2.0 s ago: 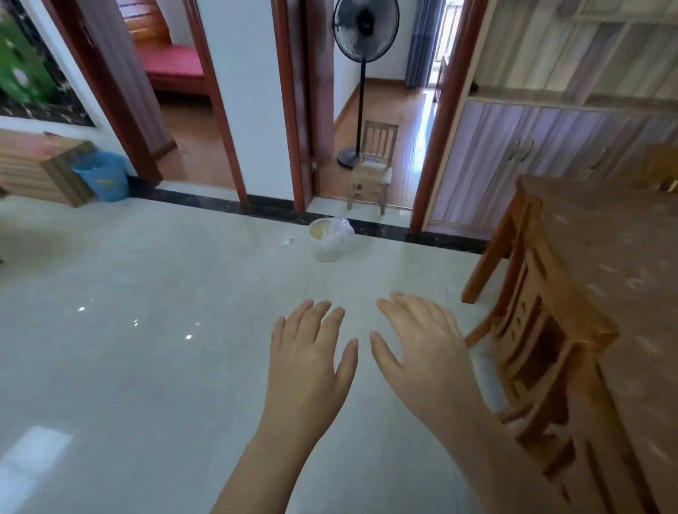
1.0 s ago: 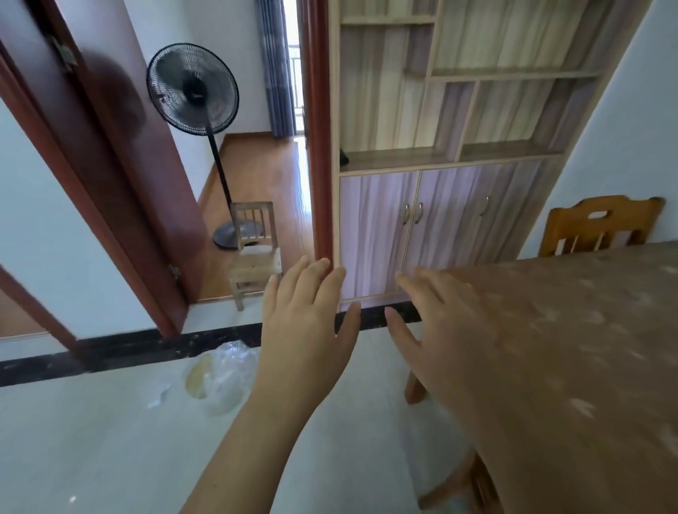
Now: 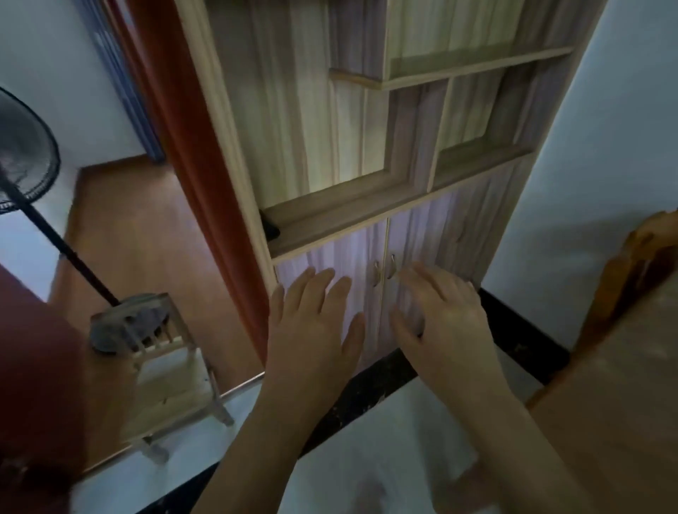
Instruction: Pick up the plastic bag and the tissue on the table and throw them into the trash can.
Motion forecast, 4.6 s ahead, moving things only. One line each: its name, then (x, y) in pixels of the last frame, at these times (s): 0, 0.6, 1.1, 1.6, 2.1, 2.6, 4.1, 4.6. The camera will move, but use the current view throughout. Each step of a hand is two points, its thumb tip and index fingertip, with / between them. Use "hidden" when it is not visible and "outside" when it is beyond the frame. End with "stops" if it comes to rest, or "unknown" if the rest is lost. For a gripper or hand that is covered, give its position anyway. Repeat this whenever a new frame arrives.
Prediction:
left hand: (355, 313)/(342, 285) (520, 200)/(514, 190) (604, 174)/(612, 169) outside outside outside outside outside
right hand: (395, 307)/(403, 278) (544, 206)/(561, 195) (623, 174)/(649, 174) outside outside outside outside outside

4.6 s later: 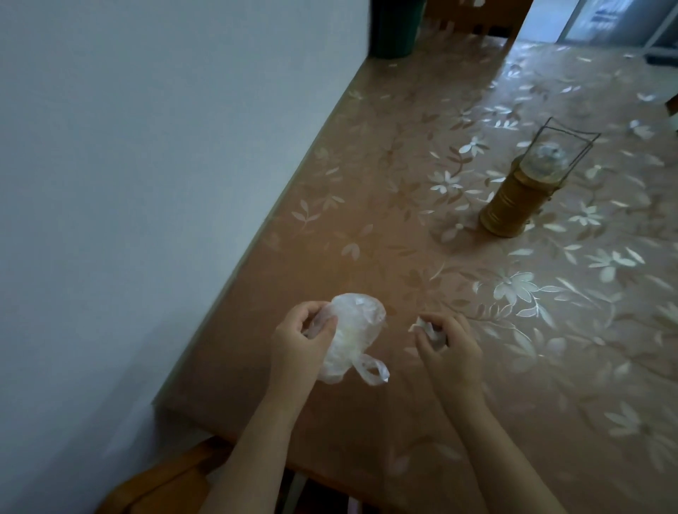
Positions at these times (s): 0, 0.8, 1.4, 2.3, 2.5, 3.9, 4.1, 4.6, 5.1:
translucent white plastic bag: (350, 331) outside hidden hidden hidden outside outside outside outside
crumpled white tissue: (428, 331) outside hidden hidden hidden outside outside outside outside
left hand: (335, 314)/(336, 309) (657, 448)/outside unknown
right hand: (416, 329)/(419, 316) outside unknown

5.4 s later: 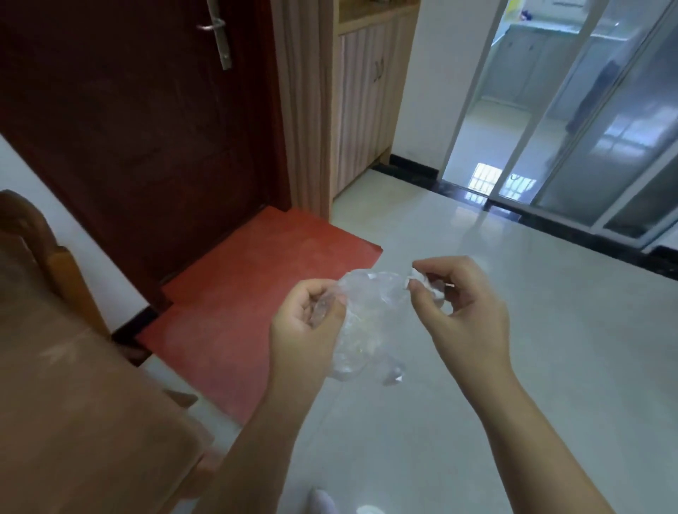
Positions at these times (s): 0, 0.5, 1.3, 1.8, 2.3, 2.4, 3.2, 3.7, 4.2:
translucent white plastic bag: (364, 320) (292, 208) (137, 127) (13, 115) outside outside outside outside outside
crumpled white tissue: (427, 288) (329, 178) (161, 106) (39, 91) outside outside outside outside outside
left hand: (343, 296)/(344, 291) (271, 198)/(273, 193) (116, 117)/(111, 118) outside outside outside outside outside outside
right hand: (408, 285)/(412, 270) (318, 183)/(315, 168) (155, 112)/(147, 100) (31, 96)/(21, 86) outside outside outside outside outside

